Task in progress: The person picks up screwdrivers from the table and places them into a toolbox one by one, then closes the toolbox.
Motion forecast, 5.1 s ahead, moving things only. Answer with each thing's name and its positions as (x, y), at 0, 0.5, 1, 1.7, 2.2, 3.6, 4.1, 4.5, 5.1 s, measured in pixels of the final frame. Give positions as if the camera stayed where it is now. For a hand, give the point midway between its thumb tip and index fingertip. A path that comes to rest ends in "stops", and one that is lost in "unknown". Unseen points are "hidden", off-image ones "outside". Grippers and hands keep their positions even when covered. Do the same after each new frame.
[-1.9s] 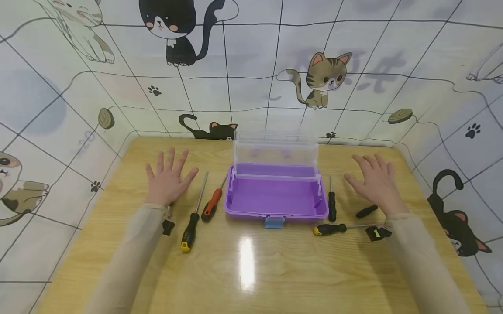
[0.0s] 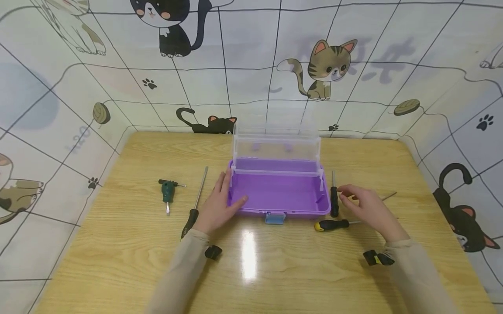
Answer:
black and yellow screwdriver: (343, 224) (343, 224) (343, 224) (343, 224) (343, 225) (346, 226) (349, 225) (354, 223) (357, 217)
right hand: (342, 194) (343, 199) (345, 210) (343, 219) (331, 227) (330, 228) (334, 224) (337, 222) (338, 217)

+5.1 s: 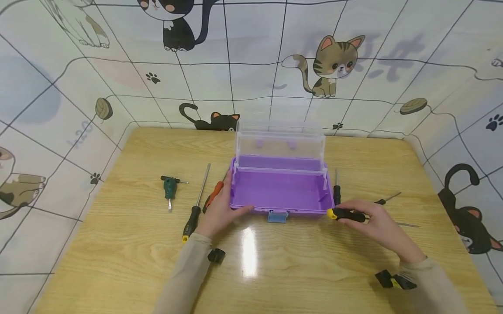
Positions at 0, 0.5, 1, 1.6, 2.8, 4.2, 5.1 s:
black and yellow screwdriver: (361, 217) (353, 209) (343, 203) (330, 198) (305, 190) (269, 187) (264, 182)
right hand: (341, 216) (334, 208) (324, 203) (311, 201) (285, 197) (253, 193) (251, 188)

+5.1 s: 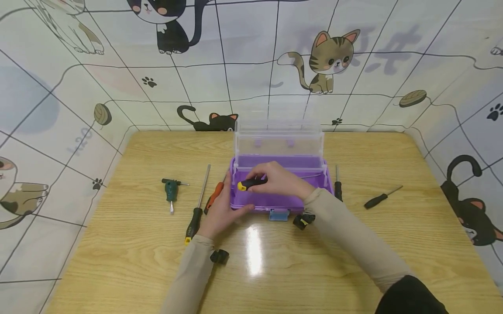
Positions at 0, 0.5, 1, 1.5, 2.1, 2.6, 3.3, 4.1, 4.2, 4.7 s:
black and yellow screwdriver: (263, 181) (261, 183) (258, 189) (254, 193) (254, 200) (267, 198) stops
right hand: (250, 188) (251, 192) (252, 197) (252, 197) (253, 199) (258, 198) (257, 200) (267, 199) (269, 199) (276, 199)

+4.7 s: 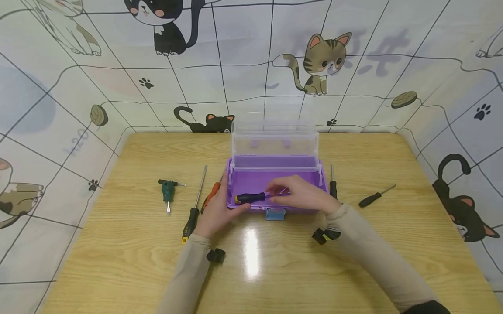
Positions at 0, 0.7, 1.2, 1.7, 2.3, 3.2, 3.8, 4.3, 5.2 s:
red and black screwdriver: (216, 187) (216, 187) (216, 187) (216, 187) (215, 186) (214, 186) (211, 183) (211, 183) (201, 176)
left hand: (240, 187) (239, 187) (226, 188) (221, 189) (219, 193) (216, 197) (212, 193) (208, 192) (195, 185)
right hand: (272, 197) (292, 194) (307, 186) (324, 184) (323, 185) (320, 184) stops

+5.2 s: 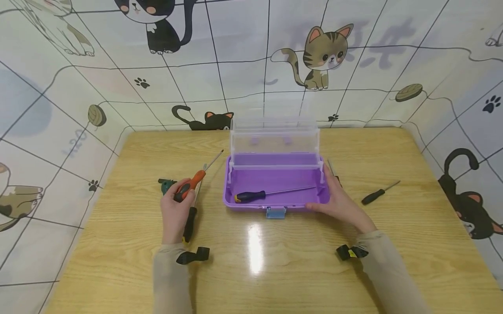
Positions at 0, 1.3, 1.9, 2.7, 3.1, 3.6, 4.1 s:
red and black screwdriver: (199, 176) (194, 189) (189, 184) (224, 186) (231, 185) (238, 183) (257, 182)
left hand: (194, 185) (185, 199) (179, 195) (213, 191) (222, 188) (229, 186) (250, 183)

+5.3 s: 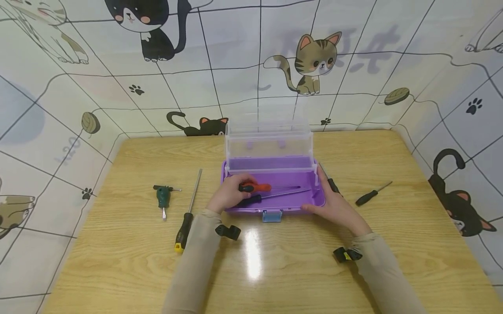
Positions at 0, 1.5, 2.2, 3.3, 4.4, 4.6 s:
left hand: (257, 190) (253, 185) (246, 184) (230, 185) (208, 192) (204, 194)

